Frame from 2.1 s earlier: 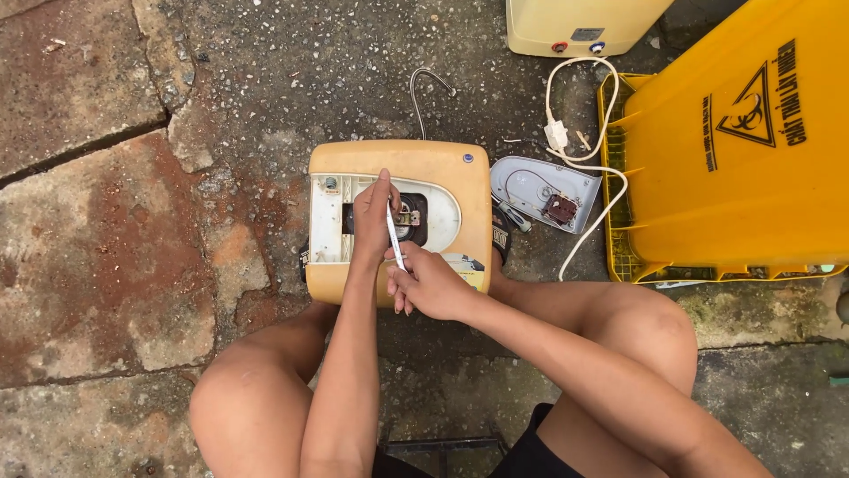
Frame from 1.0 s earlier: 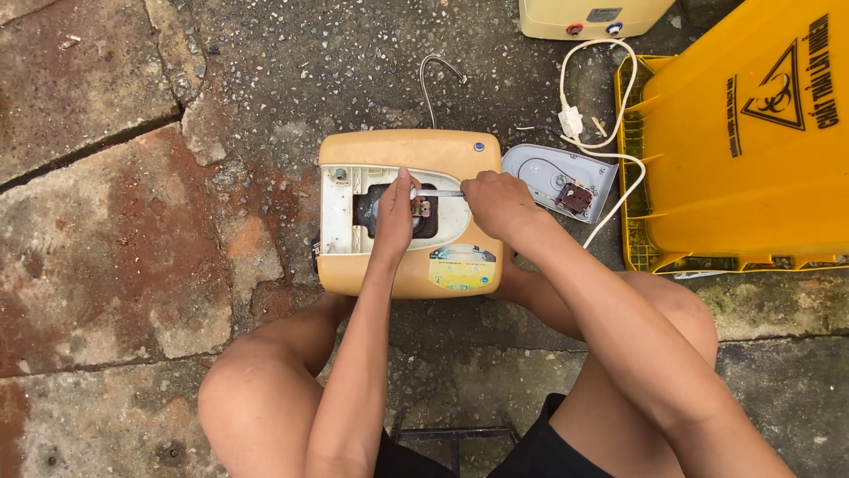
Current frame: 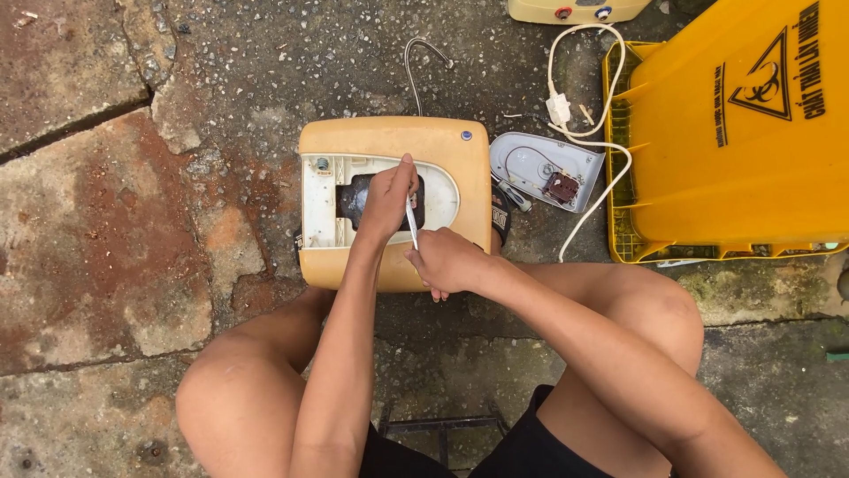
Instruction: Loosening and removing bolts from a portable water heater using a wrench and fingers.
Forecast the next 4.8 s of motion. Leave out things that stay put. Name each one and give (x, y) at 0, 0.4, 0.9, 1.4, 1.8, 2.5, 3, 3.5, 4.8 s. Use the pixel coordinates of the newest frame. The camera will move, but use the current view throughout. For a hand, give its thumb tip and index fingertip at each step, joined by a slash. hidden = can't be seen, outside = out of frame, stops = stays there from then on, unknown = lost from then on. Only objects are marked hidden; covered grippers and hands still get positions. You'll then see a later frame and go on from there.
silver wrench: (413, 226) (407, 225) (400, 219) (413, 212) (417, 181) (403, 215) (412, 213) (418, 179) (415, 218)
left hand: (408, 156)/(409, 198) (397, 158)/(401, 199) (387, 156)/(393, 196) (395, 155)/(407, 195) (371, 159)/(393, 179) (385, 156)/(398, 196) (393, 171)/(401, 201) (370, 154)/(399, 180) (399, 157)/(413, 200)
right hand: (413, 260)/(422, 273) (411, 258)/(418, 269) (407, 250)/(413, 263) (432, 240)/(439, 244) (450, 192)/(450, 196) (411, 245)/(421, 254) (445, 237)/(447, 236) (463, 184)/(455, 185) (426, 246)/(435, 258)

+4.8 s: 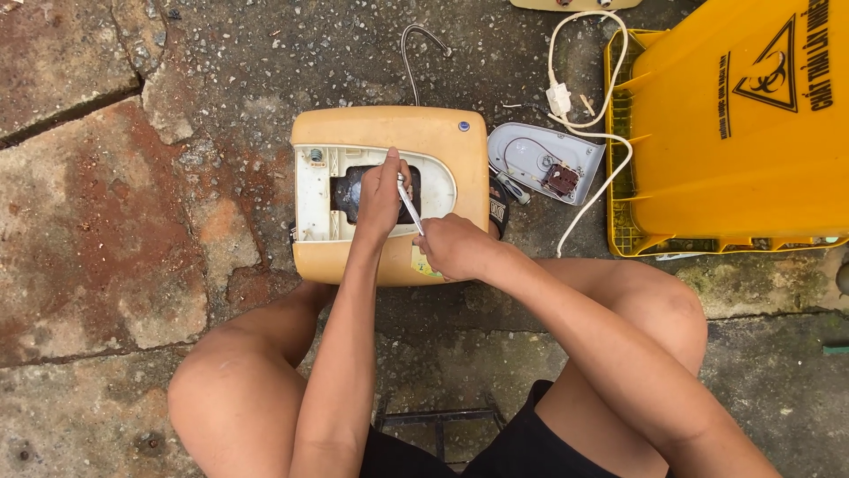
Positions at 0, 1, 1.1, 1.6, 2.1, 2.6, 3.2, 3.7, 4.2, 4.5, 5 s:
silver wrench: (411, 210) (413, 205) (422, 188) (414, 169) (412, 205) (420, 194) (411, 195) (411, 209) (420, 181) (414, 183) (414, 196)
left hand: (394, 147)/(409, 191) (393, 142)/(408, 185) (384, 145)/(405, 179) (367, 140)/(393, 168) (387, 140)/(404, 185) (384, 147)/(404, 185) (374, 135)/(398, 179) (392, 141)/(404, 188) (382, 145)/(404, 179) (368, 148)/(394, 178) (373, 138)/(400, 179)
right hand: (423, 238)/(431, 250) (429, 237)/(432, 242) (455, 209)/(450, 206) (455, 180)/(451, 183) (425, 236)/(432, 239) (448, 214)/(449, 213) (429, 222)/(434, 220) (415, 240)/(422, 250) (455, 191)/(452, 194) (446, 192)/(444, 194) (430, 220)/(435, 214)

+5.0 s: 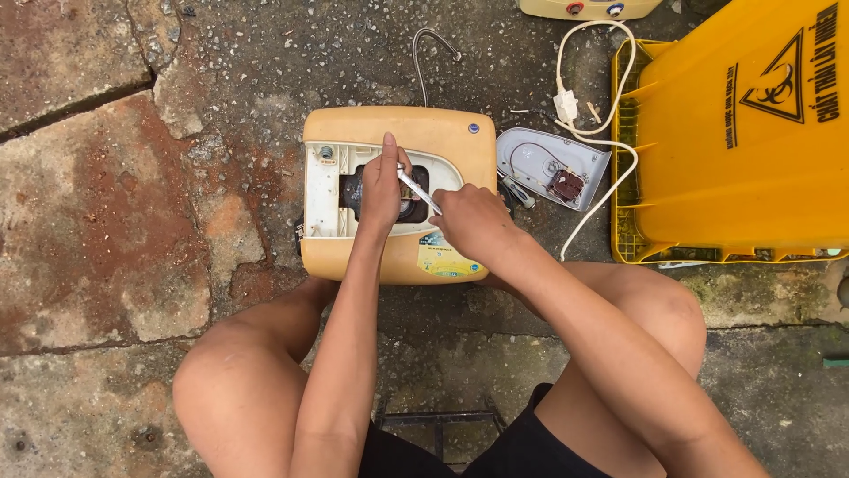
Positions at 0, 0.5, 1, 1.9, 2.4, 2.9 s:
silver wrench: (422, 194) (422, 191) (417, 192) (420, 174) (420, 176) (320, 94)
left hand: (383, 135)/(408, 177) (390, 139)/(412, 184) (384, 131)/(409, 178) (382, 145)/(406, 175) (390, 140)/(404, 175) (232, 73)/(249, 132)
right hand: (436, 218)/(441, 213) (443, 212)/(447, 212) (429, 219)/(437, 220) (457, 177)/(453, 183) (446, 186)/(441, 186) (417, 185)/(412, 187)

